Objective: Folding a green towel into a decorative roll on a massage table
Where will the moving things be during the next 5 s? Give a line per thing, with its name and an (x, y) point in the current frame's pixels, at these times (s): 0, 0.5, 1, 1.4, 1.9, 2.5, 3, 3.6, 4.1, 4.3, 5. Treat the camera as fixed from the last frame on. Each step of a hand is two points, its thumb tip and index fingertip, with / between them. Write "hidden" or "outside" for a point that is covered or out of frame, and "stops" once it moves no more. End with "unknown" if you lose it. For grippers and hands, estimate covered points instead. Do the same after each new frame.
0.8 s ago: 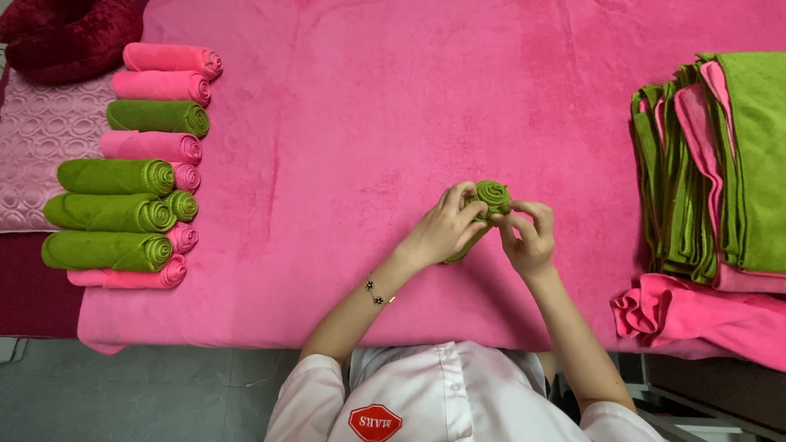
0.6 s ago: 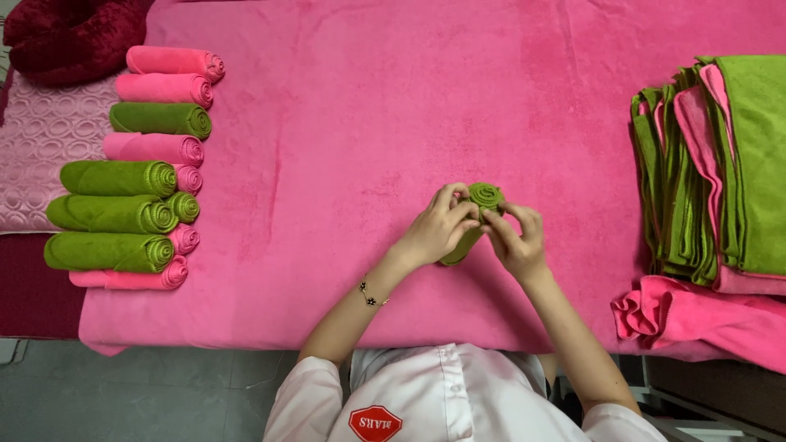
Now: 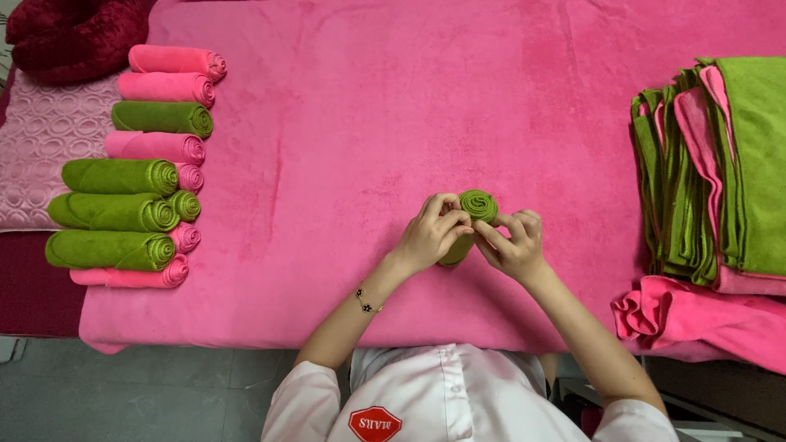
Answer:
rolled green towel: (467, 227) (466, 230) (463, 230) (460, 230) (460, 225) (451, 229) (454, 228) (462, 227) (460, 214) (458, 221) (459, 213)
left hand: (472, 228)/(464, 223) (470, 250)/(475, 218) (458, 238)/(457, 223) (461, 244)/(456, 225) (480, 236)/(462, 218) (451, 226)/(447, 216) (459, 218)/(457, 211) (474, 251)/(468, 209) (487, 229)/(469, 198) (461, 211)/(456, 203) (410, 197)/(421, 190)
right hand: (476, 228)/(477, 224) (480, 239)/(478, 240) (474, 235)/(470, 229) (471, 241)/(470, 229) (473, 219)/(473, 196) (466, 213)/(468, 203) (464, 226)/(474, 203) (471, 215)/(479, 184) (492, 200)/(485, 194) (468, 205)/(462, 199) (506, 195)/(496, 187)

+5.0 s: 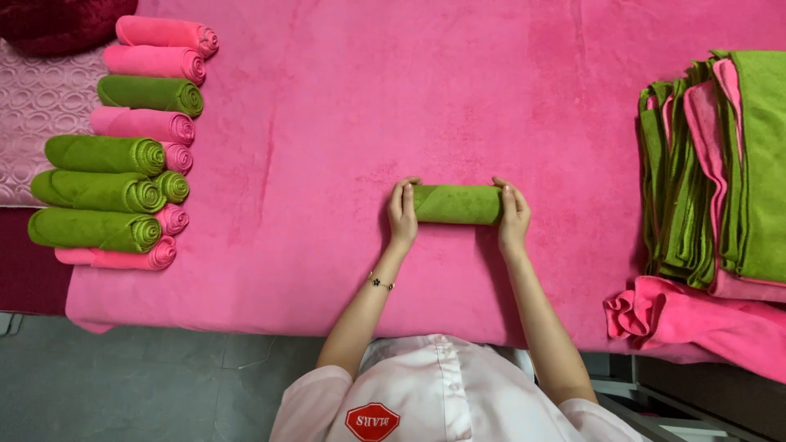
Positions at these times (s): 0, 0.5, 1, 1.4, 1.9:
rolled green towel: (457, 204) (454, 214) (453, 260) (456, 214) (457, 216)
left hand: (407, 185)/(419, 179) (411, 201)/(417, 199) (414, 239)/(420, 239) (435, 203)/(431, 195) (414, 195)/(419, 183)
right hand: (506, 187)/(496, 178) (497, 202)/(487, 195) (487, 235)/(469, 236) (482, 192)/(475, 190) (499, 186)/(485, 184)

